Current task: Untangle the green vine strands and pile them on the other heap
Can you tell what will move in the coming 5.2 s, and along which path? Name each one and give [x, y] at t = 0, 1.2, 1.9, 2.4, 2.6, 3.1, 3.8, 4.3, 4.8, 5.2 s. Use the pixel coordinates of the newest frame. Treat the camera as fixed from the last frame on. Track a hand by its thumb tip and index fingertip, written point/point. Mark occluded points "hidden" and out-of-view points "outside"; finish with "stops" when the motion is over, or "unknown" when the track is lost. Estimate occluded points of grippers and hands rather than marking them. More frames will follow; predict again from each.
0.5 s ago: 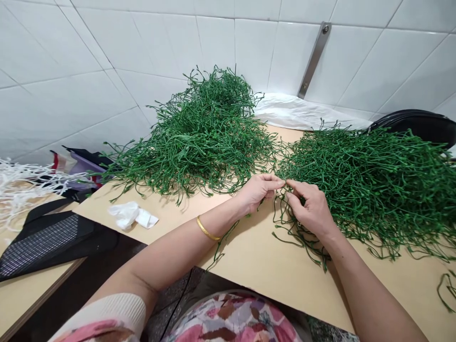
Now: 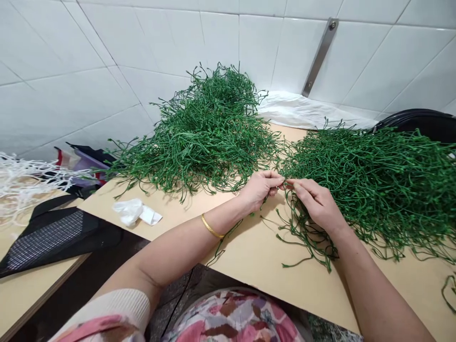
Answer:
small bunch of green vine strands: [251, 214] [254, 205] [259, 224] [263, 225] [261, 226] [263, 230] [258, 222] [258, 224] [260, 225] [259, 221]
left hand: [286, 178]/[282, 182] [280, 163]/[275, 166] [295, 186]/[286, 187] [297, 191]/[289, 190] [297, 188]/[287, 191] [294, 189]/[283, 192] [290, 193]/[285, 190] [293, 193]/[286, 192] stops
right hand: [295, 188]/[287, 183] [289, 188]/[288, 175] [304, 198]/[297, 187] [295, 190]/[294, 193] [294, 193]/[292, 198] [291, 197]/[293, 208] [300, 196]/[293, 184] [297, 198]/[291, 190] [296, 197]/[293, 197] [295, 199]/[292, 194]

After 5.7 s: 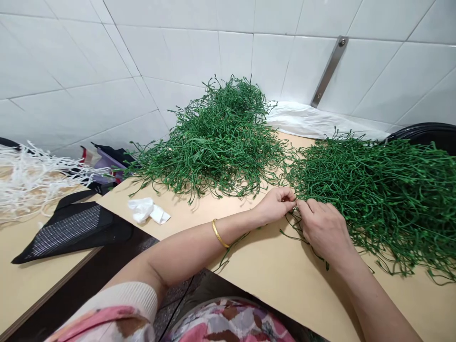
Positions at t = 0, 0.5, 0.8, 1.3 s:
small bunch of green vine strands: [258, 228] [247, 232] [250, 233] [246, 227]
left hand: [297, 206]/[294, 206] [305, 213]/[295, 216] [313, 218]/[306, 225] [297, 187]/[292, 194]
right hand: [307, 213]/[302, 212] [303, 210]/[307, 219] [309, 212]/[316, 226] [297, 214]/[297, 212]

